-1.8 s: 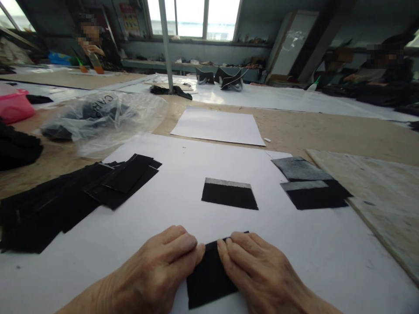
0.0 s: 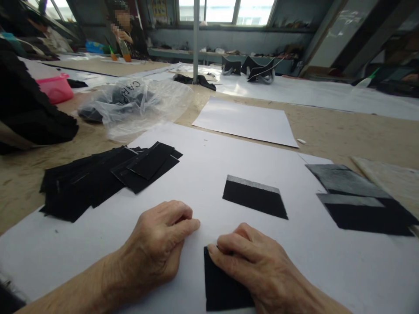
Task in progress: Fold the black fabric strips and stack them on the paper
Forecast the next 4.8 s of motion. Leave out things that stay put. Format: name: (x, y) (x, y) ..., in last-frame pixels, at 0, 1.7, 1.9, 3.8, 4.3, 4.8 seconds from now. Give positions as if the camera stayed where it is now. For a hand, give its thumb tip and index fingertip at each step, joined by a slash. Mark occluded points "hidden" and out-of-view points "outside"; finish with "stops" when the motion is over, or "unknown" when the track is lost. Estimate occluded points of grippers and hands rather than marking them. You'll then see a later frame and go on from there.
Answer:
black fabric strip: (234, 279) (228, 241) (207, 219) (169, 177) stops
black fabric strip: (255, 196) (255, 196) (255, 196) (241, 197) (239, 209) (242, 243)
left hand: (185, 225)/(204, 226) (199, 217)/(195, 233) (189, 202)/(187, 216) unknown
right hand: (234, 268)/(215, 270) (274, 216)/(275, 235) (299, 204)/(295, 220) (259, 215)/(259, 211) (254, 217)/(252, 216) unknown

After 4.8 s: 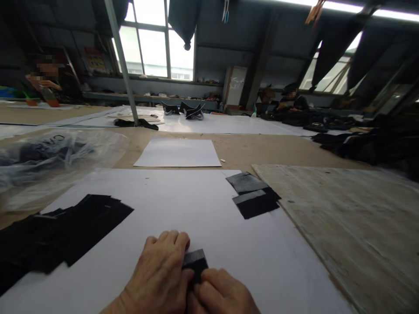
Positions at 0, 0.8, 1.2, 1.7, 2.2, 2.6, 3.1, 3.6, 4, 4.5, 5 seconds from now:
black fabric strip: (183, 269) (187, 286) (185, 284) (186, 283) (189, 288) (183, 290) (171, 293) (168, 293) (168, 292) (163, 296) (164, 292)
left hand: (178, 264)/(188, 257) (188, 253)/(199, 260) (197, 265)/(203, 266) (196, 267)/(203, 269) (174, 271)/(188, 272) (175, 271)/(188, 278) (155, 269)/(172, 271) (161, 278)/(160, 300) (141, 278)/(160, 276) (144, 284)/(153, 296) (125, 281)/(146, 279)

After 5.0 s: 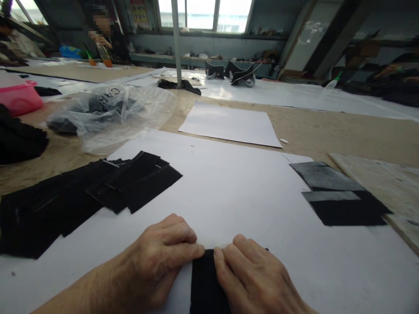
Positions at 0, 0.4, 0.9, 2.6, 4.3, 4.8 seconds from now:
black fabric strip: (228, 283) (227, 283) (227, 279) (216, 261) hidden hidden
black fabric strip: (342, 208) (342, 208) (342, 208) (342, 208) (342, 208) (307, 208)
stack of gray-edged black fabric strips: (329, 179) (329, 179) (329, 179) (329, 179) (329, 179) (303, 180)
left hand: (185, 252)/(208, 261) (188, 254)/(204, 263) (172, 246)/(192, 247) (195, 238)/(196, 252) unknown
right hand: (230, 264)/(224, 281) (224, 266)/(204, 253) (219, 265)/(199, 251) (242, 232)/(246, 249) (300, 185)/(287, 185) (315, 187)/(319, 182)

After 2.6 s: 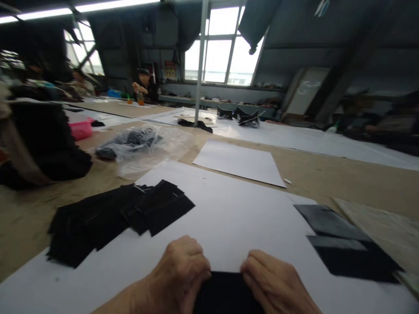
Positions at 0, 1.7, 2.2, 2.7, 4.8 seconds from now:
black fabric strip: (227, 294) hidden hidden (161, 199) (161, 199)
black fabric strip: (350, 259) (350, 259) (314, 257) (267, 286) outside
stack of gray-edged black fabric strips: (334, 224) (334, 224) (310, 225) (259, 230) (261, 234)
right hand: (251, 270)/(255, 290) (304, 229)/(293, 229) (324, 234)/(328, 230) (293, 272)/(281, 254) outside

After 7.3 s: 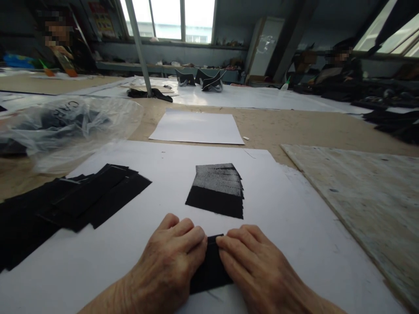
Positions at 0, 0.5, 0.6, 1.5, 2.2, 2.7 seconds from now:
black fabric strip: (206, 264) (195, 267) (193, 268) (184, 269) stops
left hand: (203, 244)/(210, 246) (187, 246)/(200, 247) (183, 246)/(199, 245) (159, 246)/(179, 253) (149, 251)/(167, 255) (149, 262)/(164, 263)
right hand: (236, 269)/(216, 260) (226, 261)/(207, 242) (225, 260)/(206, 242) (203, 252)/(185, 243) (187, 254)/(182, 268) (182, 257)/(176, 266)

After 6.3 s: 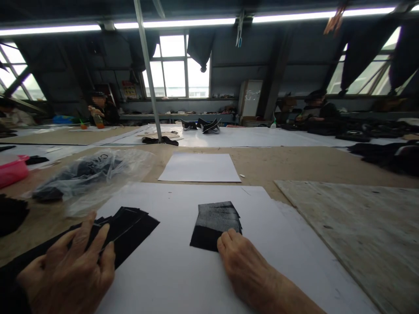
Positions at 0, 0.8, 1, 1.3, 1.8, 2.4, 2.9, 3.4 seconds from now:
black fabric strip: (213, 235) (219, 230) (223, 219) (280, 181) outside outside outside outside
left hand: (111, 244)/(113, 228) (213, 248)/(219, 246) (209, 246)/(214, 241) (211, 249)/(216, 241) (214, 308)/(221, 289) (217, 300)/(225, 299) (221, 292)/(234, 306) (235, 305)/outside
right hand: (237, 261)/(223, 259) (234, 236)/(229, 242) (238, 213)/(238, 219) (287, 188)/(286, 189) outside outside outside/(242, 305) outside/(245, 302)

